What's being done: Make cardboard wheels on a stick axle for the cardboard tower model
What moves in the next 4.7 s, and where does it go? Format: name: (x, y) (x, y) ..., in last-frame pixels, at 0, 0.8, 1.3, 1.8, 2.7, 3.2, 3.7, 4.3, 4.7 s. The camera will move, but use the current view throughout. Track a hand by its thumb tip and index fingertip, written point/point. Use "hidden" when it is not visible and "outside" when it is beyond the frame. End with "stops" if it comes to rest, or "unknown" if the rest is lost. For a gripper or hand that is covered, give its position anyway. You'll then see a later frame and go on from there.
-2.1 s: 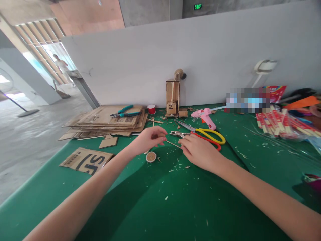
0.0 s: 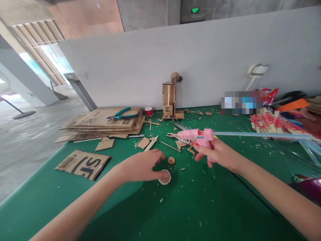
pink hot glue gun: (201, 137) (194, 153) (196, 154) (197, 156) (197, 159) (194, 159) (191, 158) (186, 158) (186, 159)
left hand: (168, 174)/(165, 161) (170, 170)/(172, 163) (170, 170)/(172, 162) (169, 170)/(172, 162) (168, 170)/(172, 161) (167, 168)/(169, 165) (164, 167)/(166, 166) (159, 164)/(164, 163) (159, 165)/(163, 164)
right hand: (194, 146)/(192, 146) (193, 161)/(188, 159) (195, 163)/(196, 166) (196, 165)/(192, 164) (195, 168)/(195, 170) (194, 169)/(193, 170) (190, 168)/(188, 166) (185, 167)/(178, 160) (186, 168)/(178, 161)

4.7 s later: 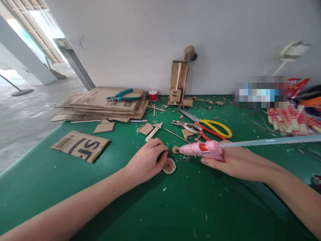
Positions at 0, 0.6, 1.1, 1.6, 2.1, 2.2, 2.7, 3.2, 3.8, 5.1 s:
pink hot glue gun: (206, 149) (203, 150) (202, 149) (200, 148) (200, 148) (200, 148) (201, 146) (201, 146) (199, 147) (202, 145)

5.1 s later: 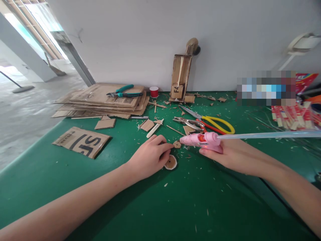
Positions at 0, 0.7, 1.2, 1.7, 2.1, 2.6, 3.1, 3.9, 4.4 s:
pink hot glue gun: (205, 141) (208, 143) (211, 144) (208, 146) (206, 147) (205, 147) (203, 146) (202, 143) (199, 141)

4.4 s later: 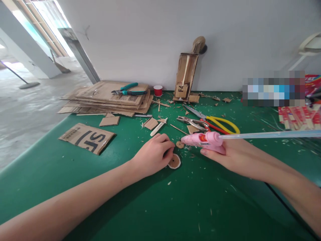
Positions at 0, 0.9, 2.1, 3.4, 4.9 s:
left hand: (172, 148)/(174, 152) (172, 149)/(175, 152) (172, 149)/(175, 151) (171, 146)/(174, 132) (176, 145)/(177, 139)

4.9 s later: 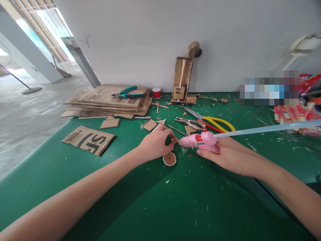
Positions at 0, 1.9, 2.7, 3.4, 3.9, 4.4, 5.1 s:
pink hot glue gun: (202, 141) (228, 111) (209, 109) (210, 111) (199, 120) (198, 117) (198, 117)
small brown cardboard disc: (175, 141) (176, 139) (176, 138) (177, 139) (175, 136) (176, 126) (188, 125)
left hand: (173, 144)/(173, 139) (174, 142)/(176, 127) (174, 142)/(176, 126) (174, 142)/(176, 125) (173, 140)/(174, 122) (172, 132)/(174, 108) (182, 134)/(186, 101)
right hand: (198, 151)/(184, 140) (220, 118)/(228, 130) (205, 115)/(209, 120) (211, 126)/(235, 135) (203, 128)/(216, 132) (197, 119)/(197, 125) (194, 127)/(189, 119)

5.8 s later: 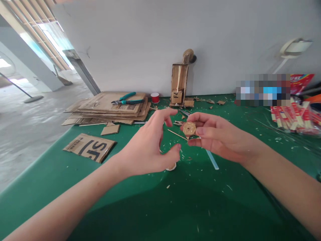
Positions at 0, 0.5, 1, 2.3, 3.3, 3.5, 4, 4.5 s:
small brown cardboard disc: (189, 129) (192, 122) (193, 122) (184, 130) (187, 131) (190, 132) stops
larger white-rimmed cardboard wheel: (172, 167) (172, 167) (174, 142) (179, 132) (183, 132) (185, 132) (186, 132) (188, 133)
left hand: (176, 149)/(178, 118) (171, 177)/(174, 159) (172, 152)/(178, 142) (181, 144)/(183, 123) (188, 145)/(185, 123) (189, 145)/(187, 124) (189, 144)/(188, 125) (191, 146)/(191, 127)
right hand: (193, 131)/(190, 122) (195, 124)/(197, 119) (196, 124)/(197, 119) (188, 136)/(182, 128) (192, 138)/(187, 132) (193, 139)/(186, 134) (195, 138)/(188, 137) (194, 137)/(189, 136)

